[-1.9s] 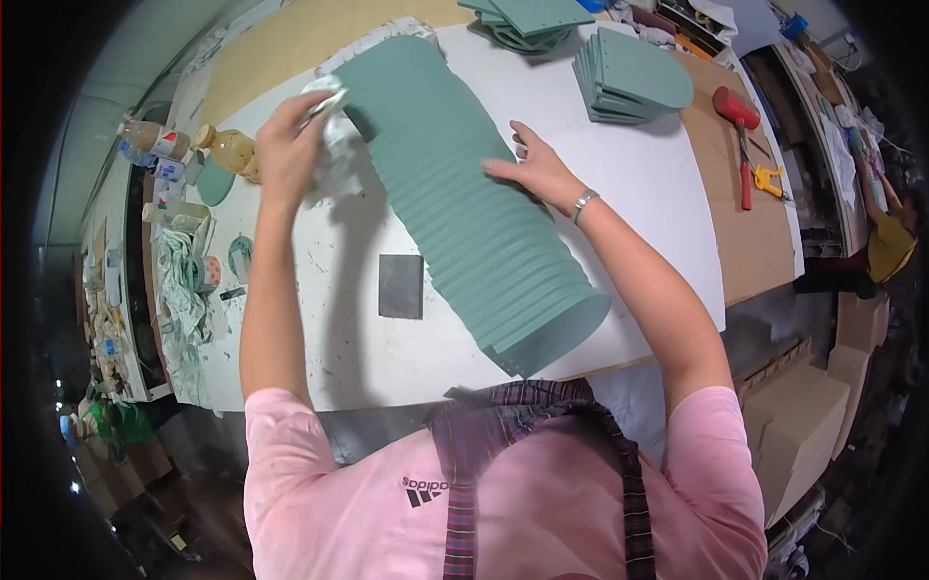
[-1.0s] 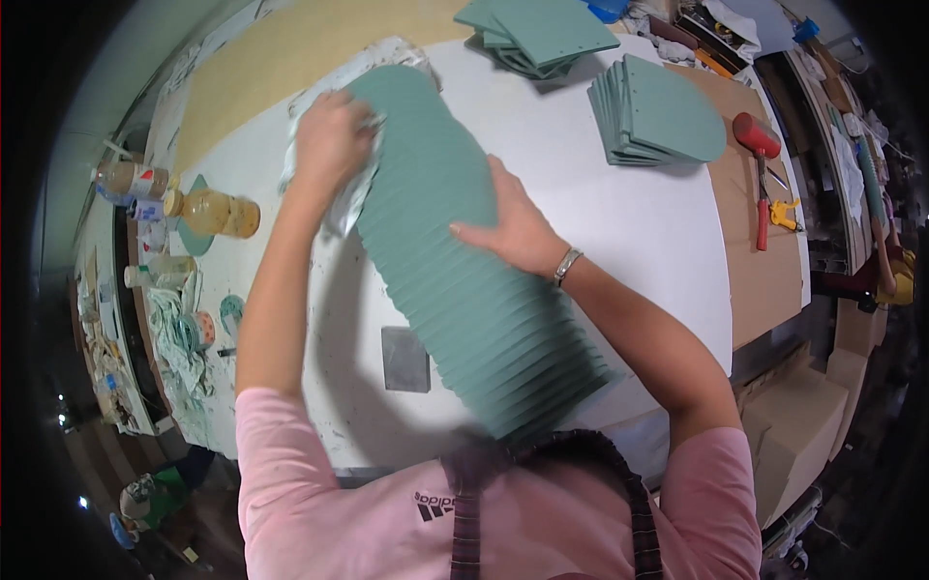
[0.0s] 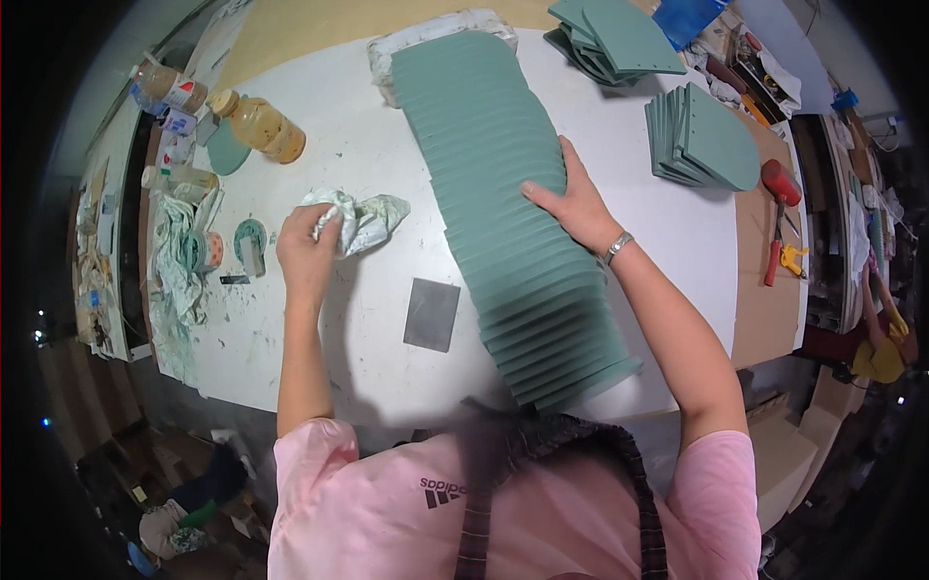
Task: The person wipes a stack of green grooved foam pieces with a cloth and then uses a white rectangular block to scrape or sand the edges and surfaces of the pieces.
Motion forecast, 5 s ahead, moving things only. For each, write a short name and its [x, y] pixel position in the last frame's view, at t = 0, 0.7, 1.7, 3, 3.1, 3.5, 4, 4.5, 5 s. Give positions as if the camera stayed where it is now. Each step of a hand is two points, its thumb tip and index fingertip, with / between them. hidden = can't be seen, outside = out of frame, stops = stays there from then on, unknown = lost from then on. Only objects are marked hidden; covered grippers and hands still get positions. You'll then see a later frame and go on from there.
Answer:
long stack of green pieces: [508, 215] [519, 211] [524, 210] [532, 213] stops
stained white cloth: [357, 220] [341, 245] [383, 160] [341, 241] stops
putty-coated spatula: hidden hidden hidden [197, 256] [202, 253] [218, 263] [250, 257] [250, 245] [252, 253]
left hand: [337, 220]/[331, 209] [318, 274]/[301, 246] [367, 186]/[357, 171] [199, 267]/[192, 264] [202, 269]/[193, 263] [215, 274]/[218, 266] [242, 269]/[248, 273] [240, 256]/[244, 258] [243, 271]/[249, 271]
right hand: [524, 189]/[561, 140] [600, 381]/[640, 302] [588, 384]/[623, 314] [596, 380]/[640, 310] [598, 381]/[643, 310] [599, 380]/[644, 311] [600, 375]/[649, 320] [602, 379]/[657, 352] [488, 365]/[510, 334]

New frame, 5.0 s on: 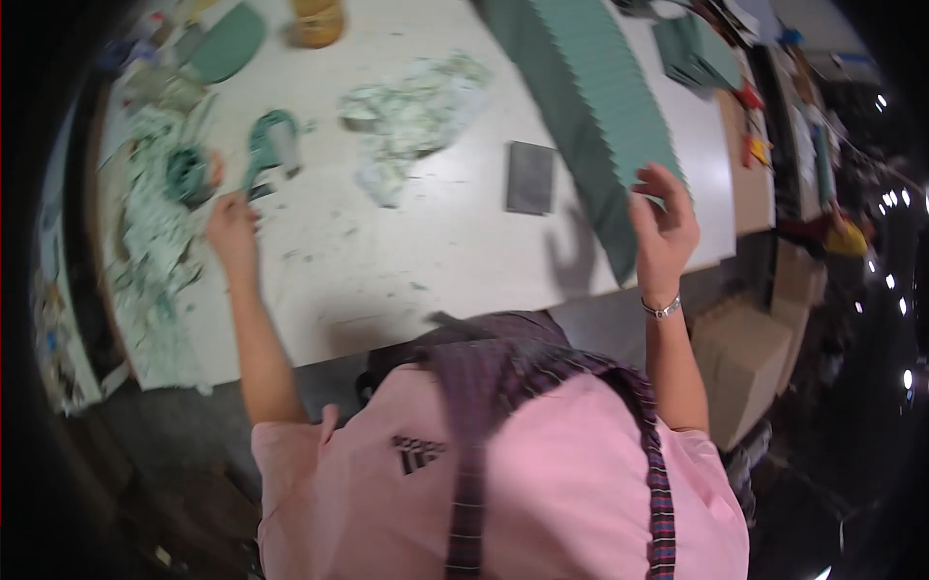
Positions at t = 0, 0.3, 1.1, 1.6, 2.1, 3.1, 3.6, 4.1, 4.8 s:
putty-coated spatula: [253, 174] [256, 173] [252, 168] [258, 169] [255, 159] [258, 158] [264, 151] [264, 156] [264, 163]
small light gray rectangular block: [286, 148] [286, 148] [310, 114] stops
left hand: [242, 198]/[248, 198] [249, 193]/[254, 196] [243, 181]/[247, 185] [246, 174]/[250, 180] [246, 172]/[247, 182] [245, 165]/[243, 182] [249, 159]/[246, 177] stops
right hand: [632, 197]/[648, 166] [316, 157]/[334, 138] [320, 127]/[325, 108] [503, 136]/[498, 102] [603, 256]/[604, 232] [685, 236]/[684, 229] stops

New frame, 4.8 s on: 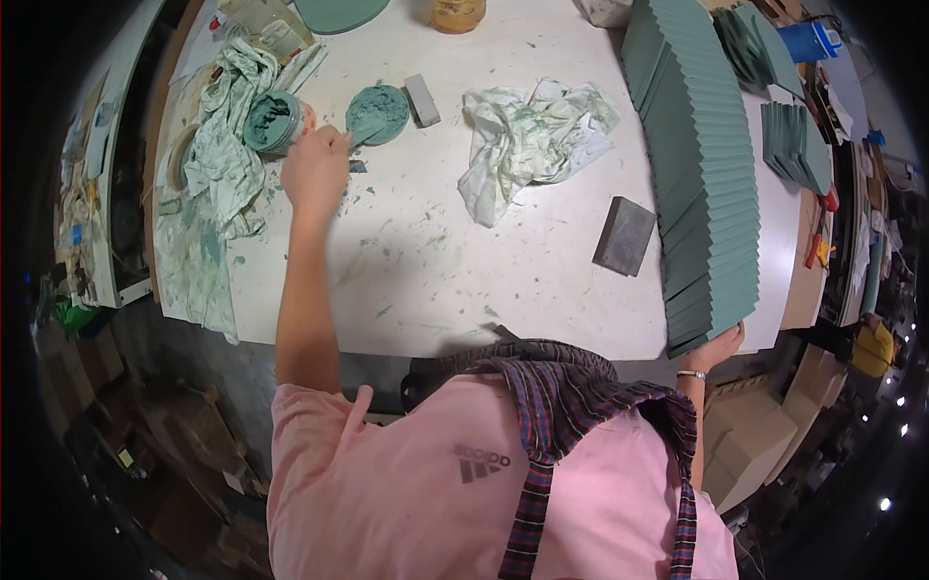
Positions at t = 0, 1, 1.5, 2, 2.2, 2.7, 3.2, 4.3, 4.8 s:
putty-coated spatula: [363, 135] [370, 124] [369, 124] [366, 125] [364, 121] [366, 125] [369, 128] [362, 122] [362, 111]

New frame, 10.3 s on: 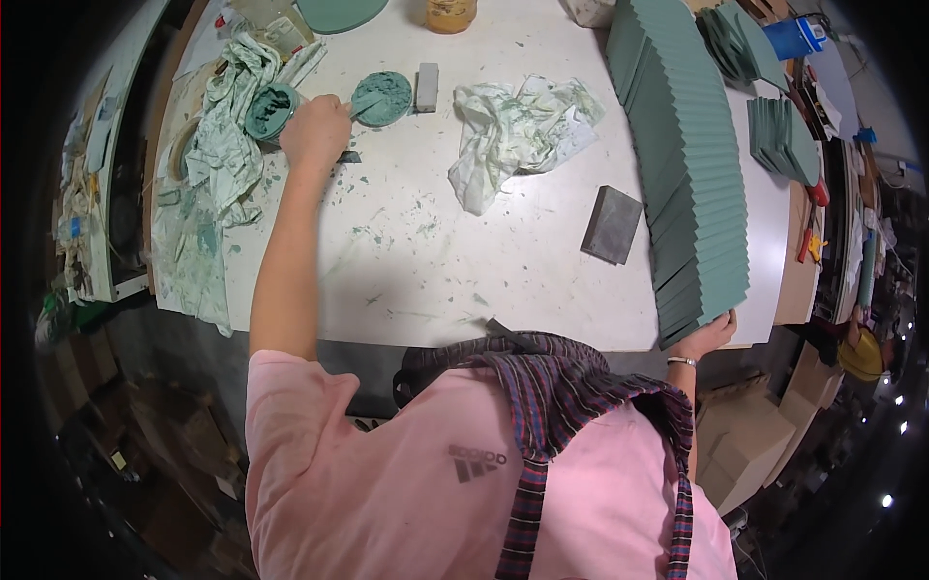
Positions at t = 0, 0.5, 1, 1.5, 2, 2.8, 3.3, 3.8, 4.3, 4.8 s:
putty-coated spatula: [366, 103] [363, 115] [353, 108] [360, 114] [360, 120] [366, 108] [366, 111] [364, 110] [373, 117] [380, 117]
left hand: [346, 108]/[337, 120] [348, 117]/[341, 132] [338, 114]/[329, 128] [347, 111]/[335, 124] [345, 123]/[338, 139] [351, 109]/[342, 122] [352, 113]/[344, 126] [347, 112]/[335, 126] [354, 119]/[347, 134] [364, 120]/[360, 138]

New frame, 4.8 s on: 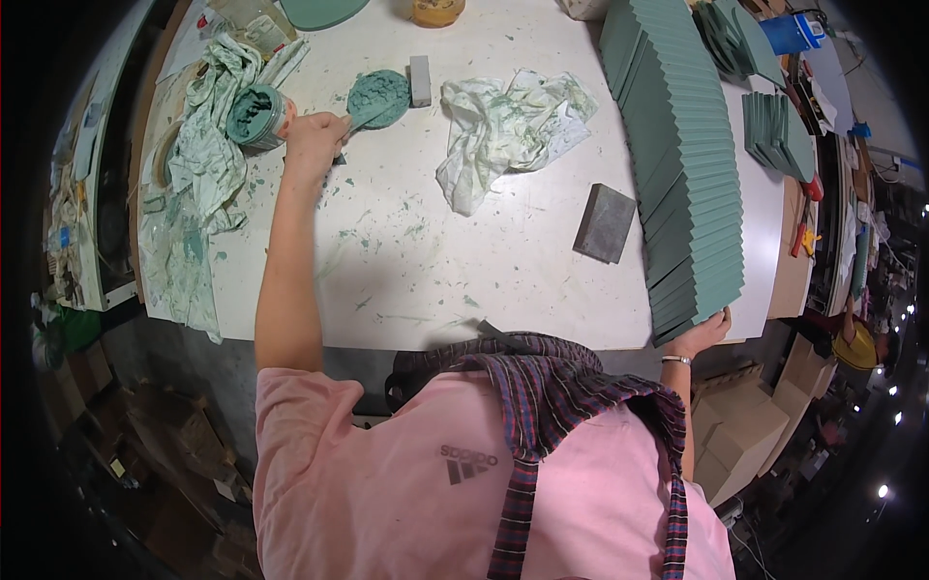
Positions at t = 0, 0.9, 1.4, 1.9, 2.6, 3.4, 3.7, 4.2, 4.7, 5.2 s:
left hand: [350, 118]/[346, 137] [355, 118]/[355, 137] [359, 119]/[357, 137] [348, 110]/[340, 121] [359, 111]/[352, 116] [354, 127]/[353, 124] [347, 121]/[345, 123] [346, 116]/[351, 123] [358, 114]/[360, 121] [353, 112]/[358, 119]

